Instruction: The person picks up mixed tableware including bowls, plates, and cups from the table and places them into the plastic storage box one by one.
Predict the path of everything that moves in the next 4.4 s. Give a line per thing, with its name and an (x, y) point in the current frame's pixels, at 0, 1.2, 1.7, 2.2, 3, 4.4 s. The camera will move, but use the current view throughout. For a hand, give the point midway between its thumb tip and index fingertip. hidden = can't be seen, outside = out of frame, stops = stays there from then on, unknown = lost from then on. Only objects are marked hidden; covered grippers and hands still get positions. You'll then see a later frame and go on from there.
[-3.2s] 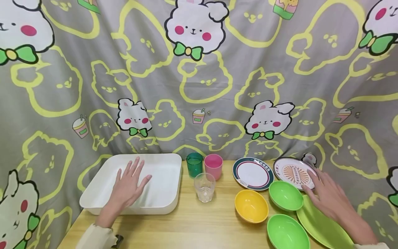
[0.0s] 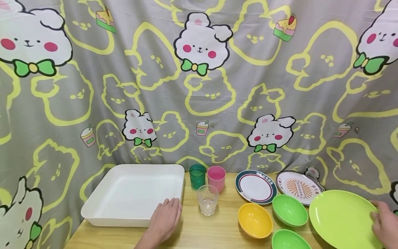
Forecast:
lime green plate: (347, 221) (314, 197) (299, 185) (278, 180) (250, 179) (228, 183)
left hand: (179, 210) (179, 210) (179, 210) (179, 210) (179, 210) (194, 181)
right hand: (380, 209) (347, 194) (330, 184) (305, 179) (274, 176) (250, 178)

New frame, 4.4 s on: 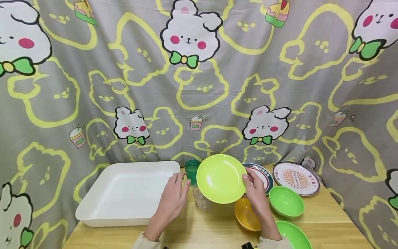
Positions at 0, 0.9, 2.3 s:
lime green plate: (222, 178) (211, 182) (174, 178)
left hand: (188, 178) (192, 174) (155, 173)
right hand: (245, 172) (234, 175) (236, 168)

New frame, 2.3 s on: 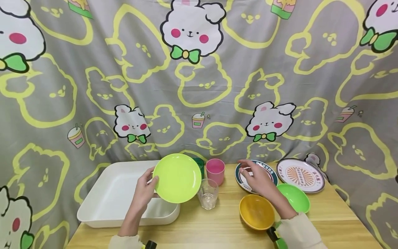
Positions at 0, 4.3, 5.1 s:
lime green plate: (177, 178) hidden (126, 194)
white plate with teal rim: (256, 176) (271, 167) (276, 160)
right hand: (241, 166) (286, 153) (299, 151)

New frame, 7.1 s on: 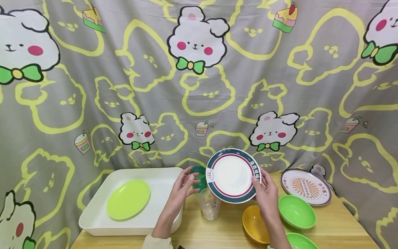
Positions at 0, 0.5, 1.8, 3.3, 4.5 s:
white plate with teal rim: (233, 176) (227, 180) (216, 189) (182, 181) (131, 187)
left hand: (193, 172) (200, 174) (195, 178) (161, 175) (109, 181)
right hand: (258, 172) (251, 174) (238, 179) (249, 172) (302, 174)

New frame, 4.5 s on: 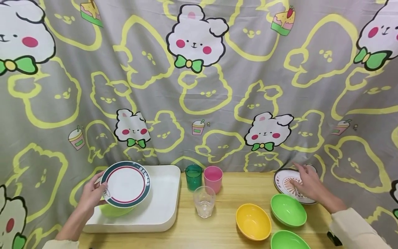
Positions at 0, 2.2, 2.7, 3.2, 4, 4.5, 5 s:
white plate with teal rim: (126, 184) hidden hidden (123, 198) stops
white plate with orange sunburst: (297, 186) hidden hidden (304, 188) (311, 173) (313, 167) (298, 165)

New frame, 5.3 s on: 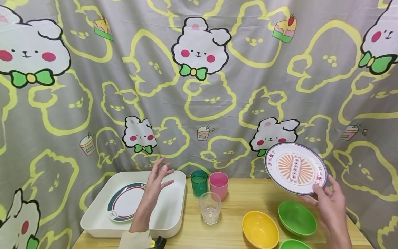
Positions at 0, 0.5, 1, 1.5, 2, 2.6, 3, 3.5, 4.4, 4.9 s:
white plate with orange sunburst: (296, 169) (276, 169) (259, 171) (244, 174) (230, 184) (222, 191) (222, 192) (213, 187) (161, 181) (140, 187)
left hand: (165, 163) (176, 165) (181, 167) (195, 172) (202, 176) (203, 180) (203, 183) (193, 179) (141, 177) (121, 184)
right hand: (325, 181) (305, 179) (285, 177) (270, 176) (255, 179) (244, 183) (244, 183) (242, 184) (255, 195) (261, 202)

